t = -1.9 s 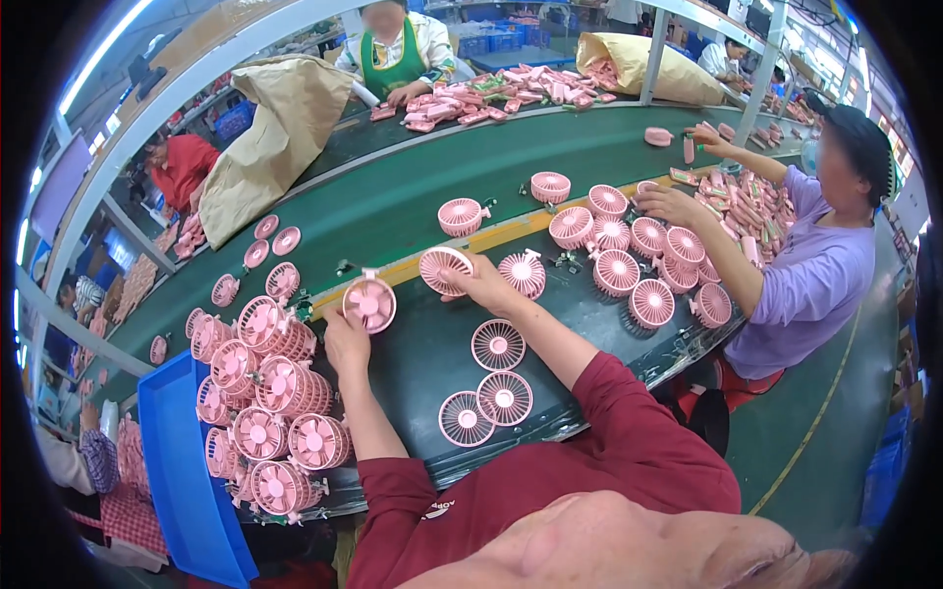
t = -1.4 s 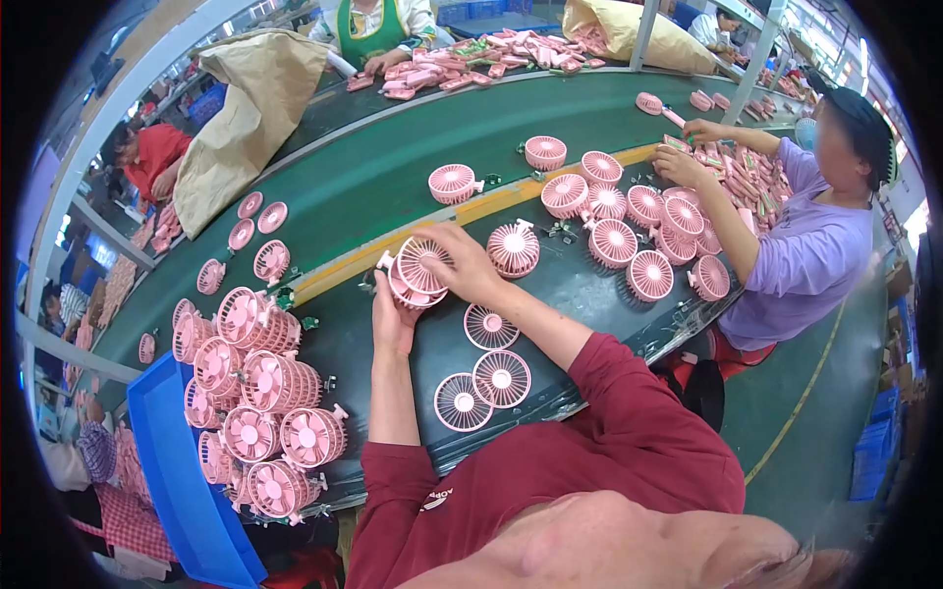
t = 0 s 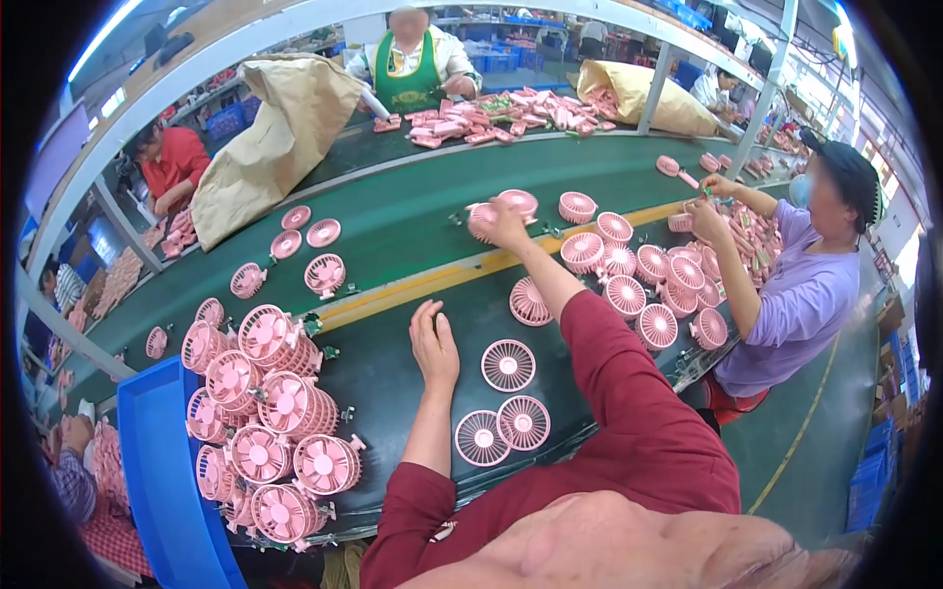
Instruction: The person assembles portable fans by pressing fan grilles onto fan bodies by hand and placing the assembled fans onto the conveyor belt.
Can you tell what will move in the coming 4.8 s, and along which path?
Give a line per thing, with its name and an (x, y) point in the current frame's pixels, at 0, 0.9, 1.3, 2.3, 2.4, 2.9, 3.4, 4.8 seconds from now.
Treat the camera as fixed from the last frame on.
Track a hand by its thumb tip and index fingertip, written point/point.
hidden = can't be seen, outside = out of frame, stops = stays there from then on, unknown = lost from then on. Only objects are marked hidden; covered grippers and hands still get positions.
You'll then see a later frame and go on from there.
pink round fan grille: (485, 219) (527, 202) (527, 202) (527, 202) (527, 202) (527, 202) (527, 202) hidden
pink fan body with blades: (485, 225) (528, 208) (528, 208) (528, 208) (528, 208) (528, 208) (528, 208) hidden
pink round fan grille: (508, 365) (503, 338) (508, 310) (491, 290) (486, 284) (457, 267) (420, 292) hidden
pink fan body with blades: (324, 274) (324, 274) (324, 274) (423, 255) (438, 269) (418, 283) (418, 284) hidden
pink round fan grille: (323, 233) (323, 233) (323, 233) (323, 233) (323, 233) (323, 233) (323, 233) (389, 226)
left hand: (441, 317)/(439, 305) (438, 328)/(433, 317) (439, 316)/(433, 304) (385, 251)/(383, 251) (400, 264)/(407, 259) (386, 281)/(392, 268) (389, 280)/(416, 269) (423, 311)/(419, 304)
right hand: (470, 227)/(490, 202) (516, 348)/(504, 321) (506, 337)/(502, 303) (488, 298)/(485, 284) (485, 286)/(482, 277) (449, 270)/(455, 240) (417, 303)/(409, 267) (417, 229)/(413, 210)

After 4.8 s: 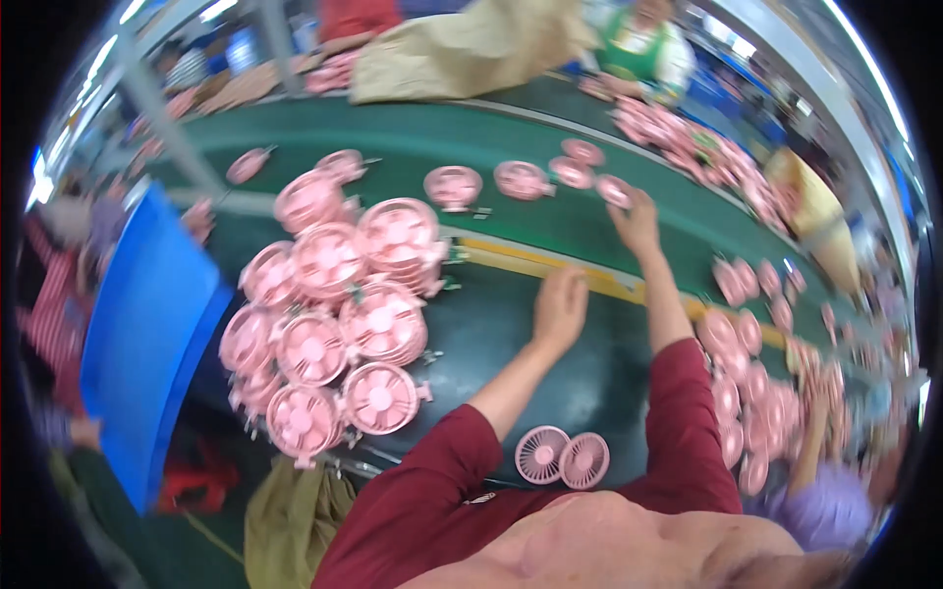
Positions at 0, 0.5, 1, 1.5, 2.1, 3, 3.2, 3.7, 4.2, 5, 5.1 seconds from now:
pink round fan grille: (614, 191) (624, 223) (634, 258) (642, 294) (586, 401) stops
pink round fan grille: (572, 172) (572, 172) (652, 222) (607, 255) (594, 276) (590, 354) stops
pink round fan grille: (584, 152) (584, 152) (653, 195) (617, 243) (610, 261) (625, 203) (619, 207) (594, 231) (583, 382) (569, 409) (563, 401)
pink fan body with blades: (522, 180) (522, 180) (522, 180) (522, 180) (522, 180) (522, 180) (613, 215) (593, 232) (600, 323) (587, 369) (580, 363)
left hand: (578, 284)/(578, 274) (619, 314)/(619, 301) (629, 329)/(632, 320) (599, 292)/(599, 276) (600, 300)/(602, 276) (584, 277)/(584, 266) (582, 278)/(584, 268) (565, 272)/(566, 264) (587, 263)/(610, 264) (621, 293)/(600, 254) (619, 290)/(598, 251)
right hand: (612, 205)/(620, 187) (631, 184)/(647, 174) (663, 209)/(667, 206) (636, 275)/(632, 271) (625, 276)/(630, 255) (644, 200)/(648, 195) (620, 214)/(637, 198) (594, 238)/(616, 208) (627, 278)/(641, 236) (643, 270)/(610, 260) (641, 269)/(610, 258)

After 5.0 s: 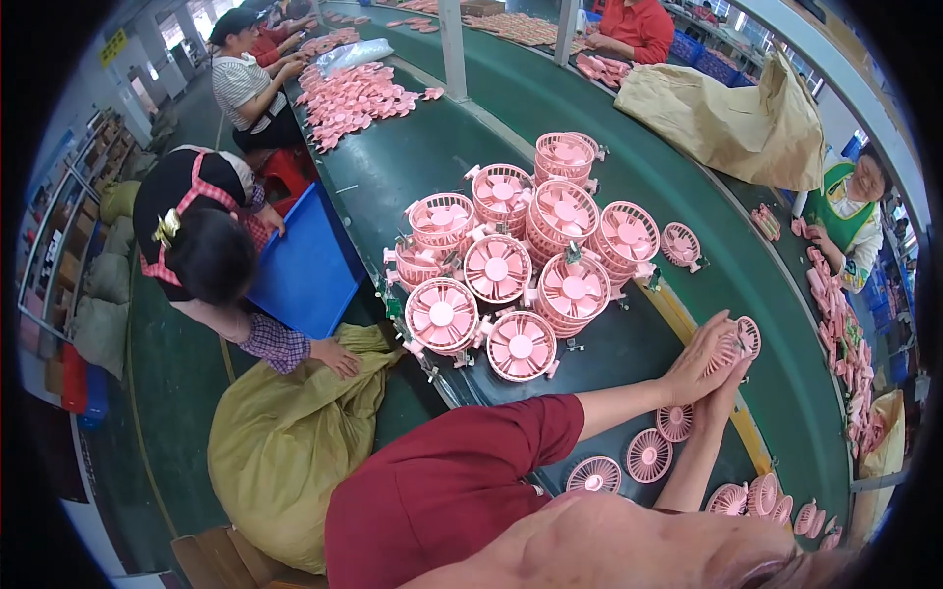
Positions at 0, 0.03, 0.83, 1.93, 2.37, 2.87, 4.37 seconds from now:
pink round fan grille: (675, 418) (675, 418) (675, 418) (675, 418) (675, 418) (675, 418) (683, 349)
pink round fan grille: (722, 353) (719, 347) (723, 339) (715, 324) (721, 320) (729, 325) (805, 420)
pink fan body with blades: (719, 356) (715, 352) (717, 332) (750, 310) (756, 310) (744, 320) (802, 420)
left hand: (722, 360)/(723, 320) (721, 357)/(721, 317) (711, 338)/(714, 319) (701, 305)/(702, 288) (705, 309)/(705, 289) (701, 312)/(702, 287) (674, 278)/(676, 266)
right hand: (743, 356)/(722, 334) (742, 354)/(722, 333) (723, 349)/(727, 325) (714, 326)/(703, 306) (709, 316)/(700, 300) (722, 314)/(728, 304) (672, 367)/(693, 333)

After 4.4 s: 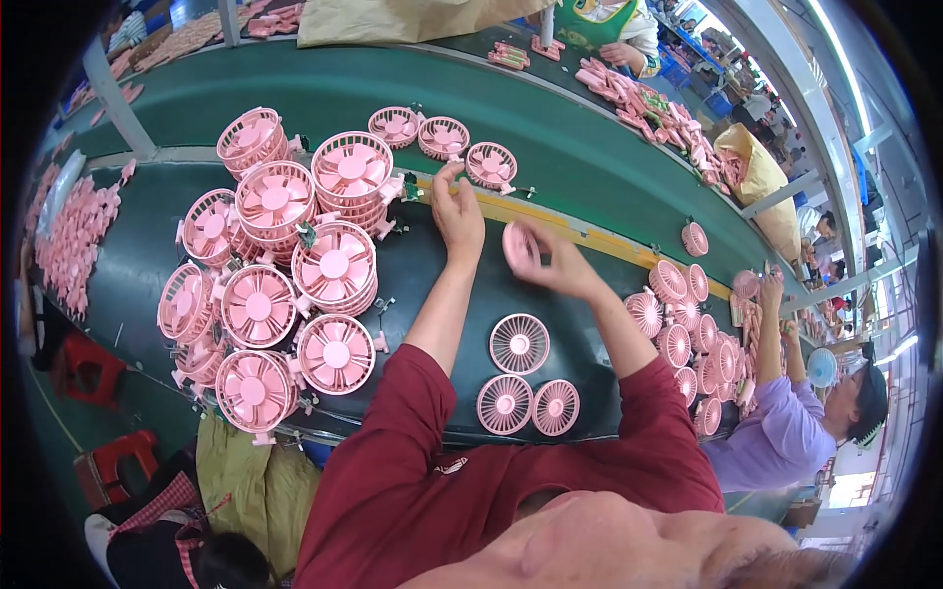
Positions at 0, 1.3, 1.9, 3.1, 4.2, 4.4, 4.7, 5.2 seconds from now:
pink round fan grille: (504, 403) (504, 403) (504, 403) (504, 403) (504, 403) (546, 281) (593, 187) (615, 176)
pink round fan grille: (520, 249) (515, 196) (567, 210) (551, 210) (697, 220) stops
pink fan body with blades: (491, 163) (507, 199) (558, 197) (544, 206) (661, 215) stops
pink fan body with blades: (442, 137) (442, 137) (442, 137) (442, 137) (442, 137) (442, 137) (442, 137) (608, 179)
left hand: (463, 180)/(458, 167) (470, 183)/(486, 185) (560, 216)/(546, 181) (536, 202)/(532, 191) (511, 201)/(507, 185) (506, 202)/(503, 185) (507, 201)/(504, 185) (515, 199)/(513, 185)
right hand: (520, 266)/(518, 219) (485, 216)/(497, 171) (574, 205)/(560, 175) (548, 224)/(552, 195) (519, 362)/(513, 306) (540, 307)/(544, 254) (582, 196)/(595, 172) (618, 173)/(627, 170)

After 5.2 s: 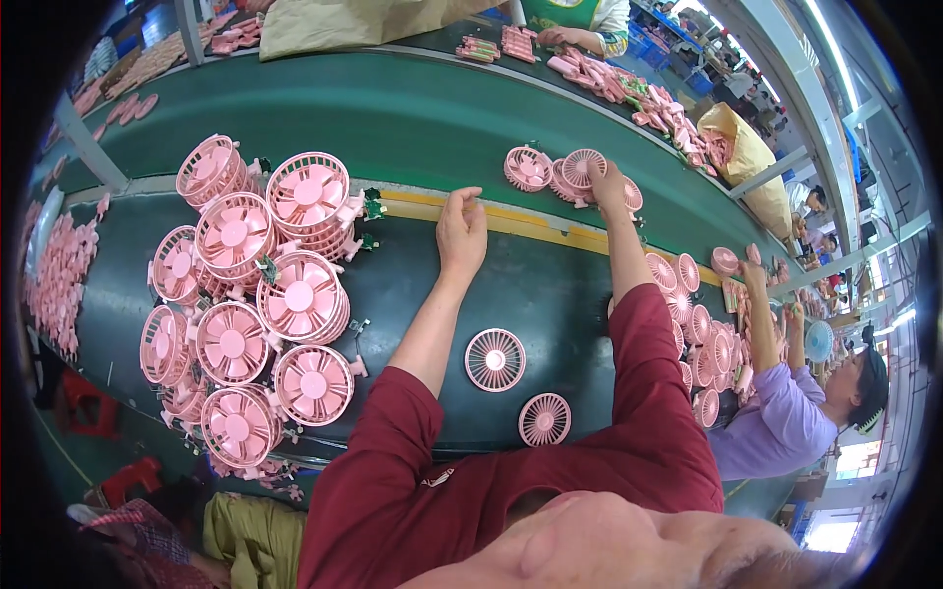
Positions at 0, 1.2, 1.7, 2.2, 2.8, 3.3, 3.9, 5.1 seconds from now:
pink round fan grille: (584, 168) (535, 214) (565, 207) (556, 216) (641, 192) (622, 243) stops
pink round fan grille: (495, 359) (495, 359) (495, 359) (495, 359) (495, 359) (495, 359) (496, 320) (477, 181)
pink fan body with blades: (570, 181) (520, 214) (548, 204) (540, 214) (637, 195) (620, 245) stops
pink fan body with blades: (528, 168) (528, 168) (528, 168) (528, 168) (528, 168) (481, 182) (427, 162) (467, 193)
left hand: (478, 206)/(475, 191) (466, 189)/(484, 178) (483, 196)/(484, 176) (453, 188)/(472, 188) (500, 214)/(501, 204) (436, 197)/(433, 187) (419, 190)/(413, 178) (450, 200)/(457, 194)
right hand: (587, 163)/(597, 159) (481, 226)/(502, 177) (504, 203)/(502, 174) (469, 226)/(490, 186) (589, 186)/(609, 175) (502, 204)/(506, 174) (502, 346)/(490, 308) (463, 190)/(476, 156)

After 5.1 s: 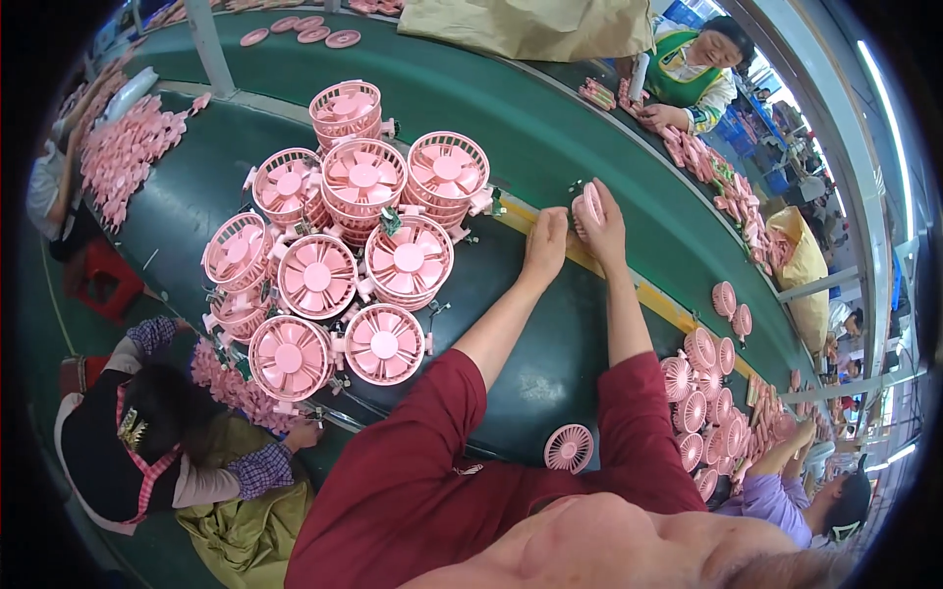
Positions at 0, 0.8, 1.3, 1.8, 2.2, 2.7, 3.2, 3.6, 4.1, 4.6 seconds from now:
pink round fan grille: (569, 449) (569, 449) (569, 449) (569, 449) (569, 449) (569, 449) (581, 418) (621, 270) (456, 169) (564, 162)
pink round fan grille: (594, 206) (614, 253) (631, 260) (617, 235) (609, 235) (678, 249) (689, 265) stops
pink fan body with blades: (584, 214) (607, 254) (625, 264) (613, 234) (602, 231) (673, 251) (685, 267) stops
pink fan body with blades: (446, 166) (446, 166) (446, 166) (446, 166) (446, 166) (446, 166) (446, 166) (446, 166) (450, 181) (545, 165)
left hand: (564, 214)/(570, 212) (593, 224)/(600, 222) (618, 260)/(613, 237) (608, 247)/(607, 226) (580, 217)/(587, 205) (585, 231)/(588, 213) (585, 228)/(593, 220) (586, 231)/(589, 227) (592, 242)/(595, 235) (588, 240)/(584, 221)
right hand: (578, 210)/(596, 185) (599, 262)/(612, 226) (632, 258)/(611, 234) (620, 241)/(604, 222) (583, 238)/(594, 210) (638, 292)/(663, 269) (578, 424)/(596, 393) (611, 279)/(627, 279) (445, 207)/(461, 157) (532, 179)/(556, 140)

